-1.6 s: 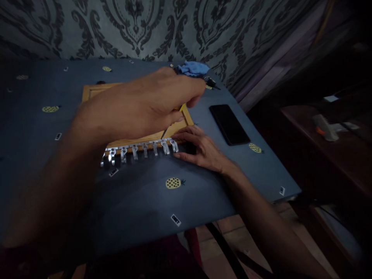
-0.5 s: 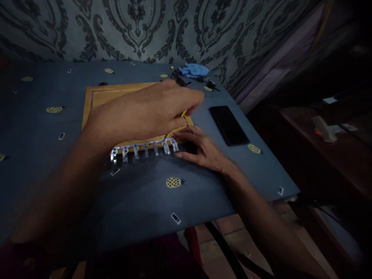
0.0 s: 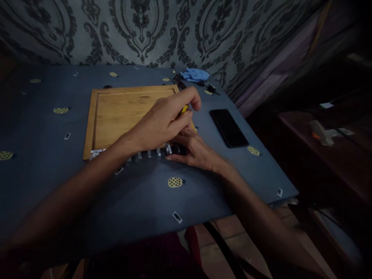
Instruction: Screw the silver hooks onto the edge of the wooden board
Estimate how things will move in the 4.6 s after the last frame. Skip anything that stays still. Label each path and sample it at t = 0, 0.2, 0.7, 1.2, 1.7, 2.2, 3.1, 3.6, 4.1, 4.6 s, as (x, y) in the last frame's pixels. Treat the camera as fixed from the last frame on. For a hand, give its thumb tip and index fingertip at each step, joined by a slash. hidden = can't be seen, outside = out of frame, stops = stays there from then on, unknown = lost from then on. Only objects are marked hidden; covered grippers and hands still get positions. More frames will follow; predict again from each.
yellow and black screwdriver: (181, 116) (182, 118) (176, 119) (178, 119) (178, 120) (178, 120) (179, 117) (173, 119) (173, 120) (171, 117)
left hand: (189, 113)/(200, 115) (196, 113)/(205, 113) (209, 107)/(182, 121) (228, 94)/(186, 120) (231, 82)/(185, 122) (236, 88)/(188, 121) (229, 106)/(179, 125) (212, 86)/(177, 123) (207, 98)/(178, 127) (209, 95)/(175, 126)

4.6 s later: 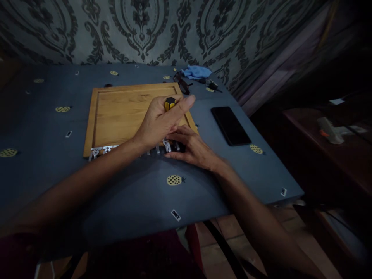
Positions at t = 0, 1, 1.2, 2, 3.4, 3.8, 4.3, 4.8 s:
yellow and black screwdriver: (169, 114) (175, 113) (177, 115) (160, 110) (157, 112) (157, 113) stops
left hand: (206, 90)/(173, 123) (223, 99)/(176, 122) (221, 105)/(178, 124) (205, 83)/(162, 117) (205, 84)/(160, 116) (202, 85)/(160, 117) (202, 99)/(159, 121) (200, 101)/(159, 123)
right hand: (164, 158)/(160, 141) (163, 158)/(161, 141) (163, 157)/(160, 141) (165, 158)/(164, 138) (167, 158)/(165, 140) (167, 158)/(165, 140) (168, 158)/(165, 140) (156, 162)/(155, 137)

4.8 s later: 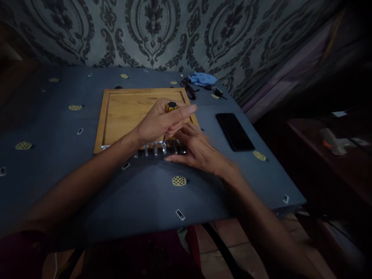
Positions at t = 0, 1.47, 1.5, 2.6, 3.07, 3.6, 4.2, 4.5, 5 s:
yellow and black screwdriver: (169, 117) (165, 116) (164, 115) (165, 117) (159, 112) (168, 115) (154, 120) (154, 121) (149, 124)
left hand: (214, 107)/(171, 125) (194, 84)/(170, 120) (193, 82)/(169, 119) (201, 72)/(168, 114) (199, 82)/(165, 114) (196, 110)/(169, 120) (173, 121)/(159, 128) (169, 122)/(158, 131) (153, 139)/(152, 126)
right hand: (164, 162)/(163, 138) (162, 161)/(162, 140) (163, 160)/(163, 138) (178, 144)/(177, 131) (183, 139)/(180, 130) (194, 129)/(191, 127) (191, 128)/(188, 127) (160, 125)/(157, 113) (145, 112)/(141, 108)

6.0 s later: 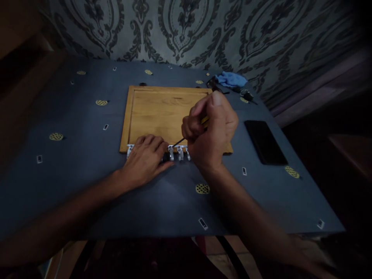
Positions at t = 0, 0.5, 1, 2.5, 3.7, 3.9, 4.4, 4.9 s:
yellow and black screwdriver: (194, 130) (188, 130) (184, 130) (200, 124) (188, 130) (189, 129) (189, 124) (182, 121)
left hand: (173, 163)/(166, 148) (173, 163)/(166, 149) (175, 164)/(167, 149) (174, 162)/(168, 148) (174, 162)/(167, 149) (174, 162)/(167, 148) (190, 115)/(190, 110) (199, 109)/(193, 118)
right hand: (236, 79)/(194, 116) (207, 87)/(183, 113) (192, 79)/(179, 95) (214, 81)/(209, 90) (196, 91)/(186, 99) (199, 92)/(187, 95) (218, 73)/(178, 88) (206, 95)/(174, 101)

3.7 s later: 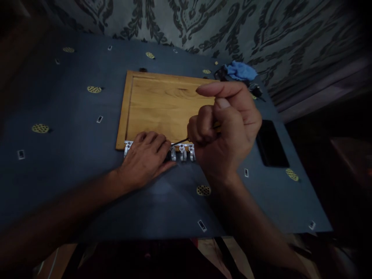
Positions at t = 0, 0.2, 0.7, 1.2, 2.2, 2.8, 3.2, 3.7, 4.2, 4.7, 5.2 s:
yellow and black screwdriver: (201, 133) (201, 130) (201, 124) (191, 119) (193, 123) (187, 118) (183, 117) (173, 119) (170, 124) (169, 124) (162, 121)
left hand: (175, 161)/(168, 146) (175, 161)/(168, 146) (205, 113)/(203, 107) (215, 106)/(205, 116) (264, 75)/(198, 121) (245, 46)/(193, 105) (242, 55)/(194, 105) (223, 70)/(188, 110) (219, 82)/(186, 114) (231, 77)/(181, 112) (188, 92)/(181, 102)
right hand: (218, 82)/(202, 93) (219, 84)/(204, 86) (255, 58)/(191, 77) (226, 89)/(181, 92) (184, 122)/(179, 131) (214, 109)/(192, 110) (242, 102)/(209, 108) (234, 104)/(207, 109) (238, 102)/(208, 109) (238, 101)/(209, 110) (240, 103)/(206, 111)

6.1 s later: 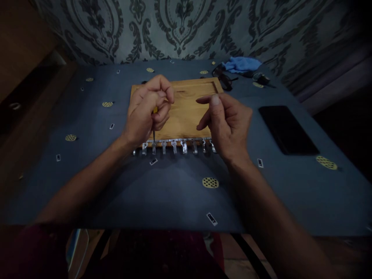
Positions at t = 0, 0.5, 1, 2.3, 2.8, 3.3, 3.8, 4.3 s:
yellow and black screwdriver: (155, 116) (150, 116) (144, 113) (149, 116) (151, 118) (133, 114) (131, 119) (138, 122)
left hand: (172, 91)/(168, 98) (166, 92)/(162, 100) (161, 88)/(157, 95) (164, 90)/(161, 101) (169, 99)/(167, 108) (148, 91)/(144, 100) (143, 93)/(141, 104) (152, 102)/(151, 111)

